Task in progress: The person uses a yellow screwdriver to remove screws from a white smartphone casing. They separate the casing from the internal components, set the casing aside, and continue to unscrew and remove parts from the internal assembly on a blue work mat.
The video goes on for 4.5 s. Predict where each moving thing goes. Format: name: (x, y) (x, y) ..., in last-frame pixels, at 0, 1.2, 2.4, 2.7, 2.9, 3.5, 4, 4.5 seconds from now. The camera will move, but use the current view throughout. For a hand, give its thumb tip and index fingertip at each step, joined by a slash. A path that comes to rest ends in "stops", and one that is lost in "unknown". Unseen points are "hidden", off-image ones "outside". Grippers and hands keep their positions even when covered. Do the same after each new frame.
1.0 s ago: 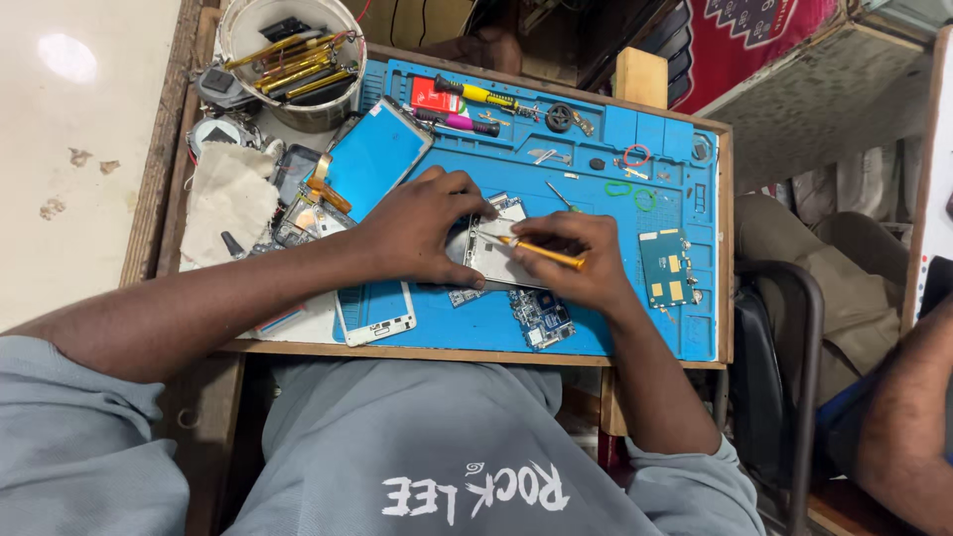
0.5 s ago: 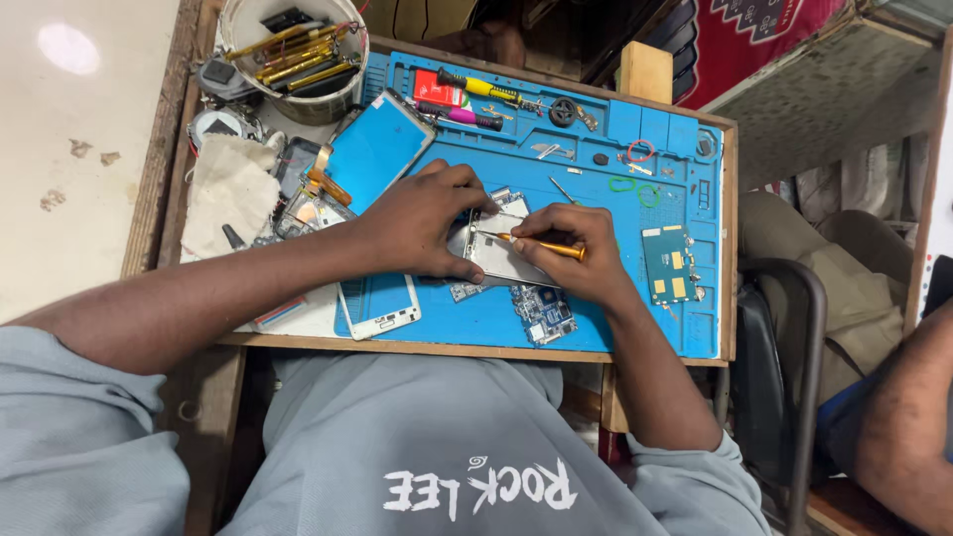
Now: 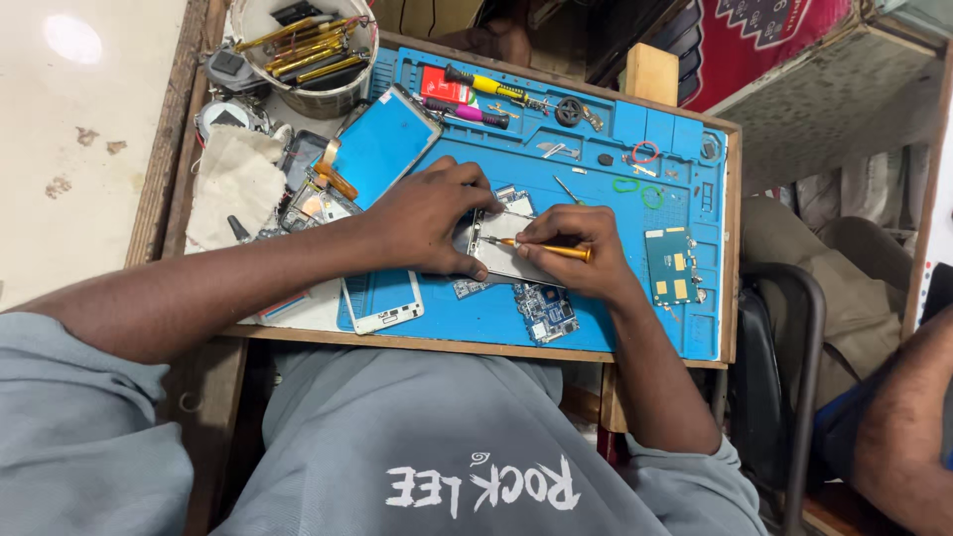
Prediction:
golden-yellow precision screwdriver: (542, 247) (541, 246) (529, 254) (530, 265) (530, 264) (523, 260) (527, 273) (526, 273)
right hand: (526, 253)/(528, 245) (523, 249)/(524, 241) (511, 253)/(515, 243) (508, 265)/(514, 257) (510, 265)/(516, 258) (496, 255)/(498, 242) (497, 264)/(493, 259) (493, 264)/(494, 259)

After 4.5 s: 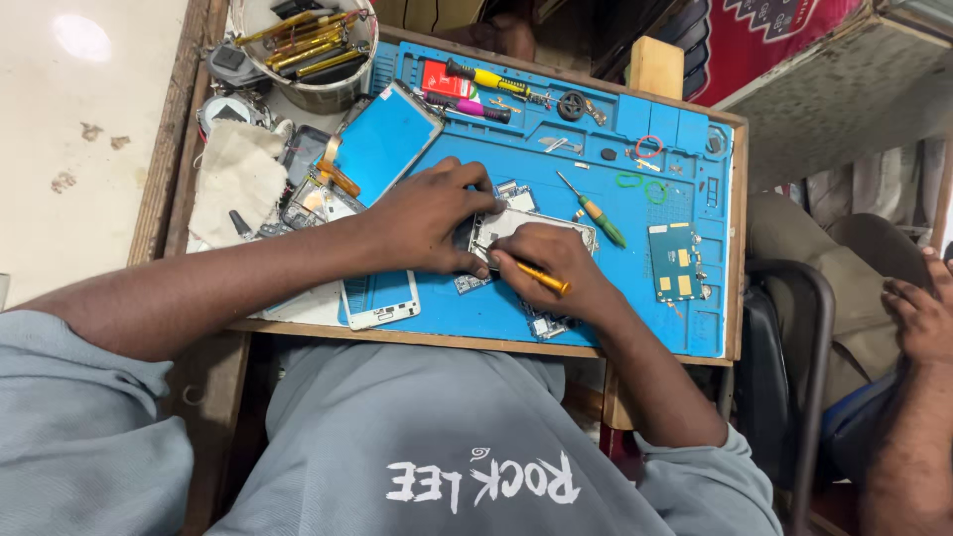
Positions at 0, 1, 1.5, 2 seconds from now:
right hand: (496, 260)/(496, 256) (505, 247)/(505, 241) (499, 243)/(502, 236) (496, 252)/(500, 252)

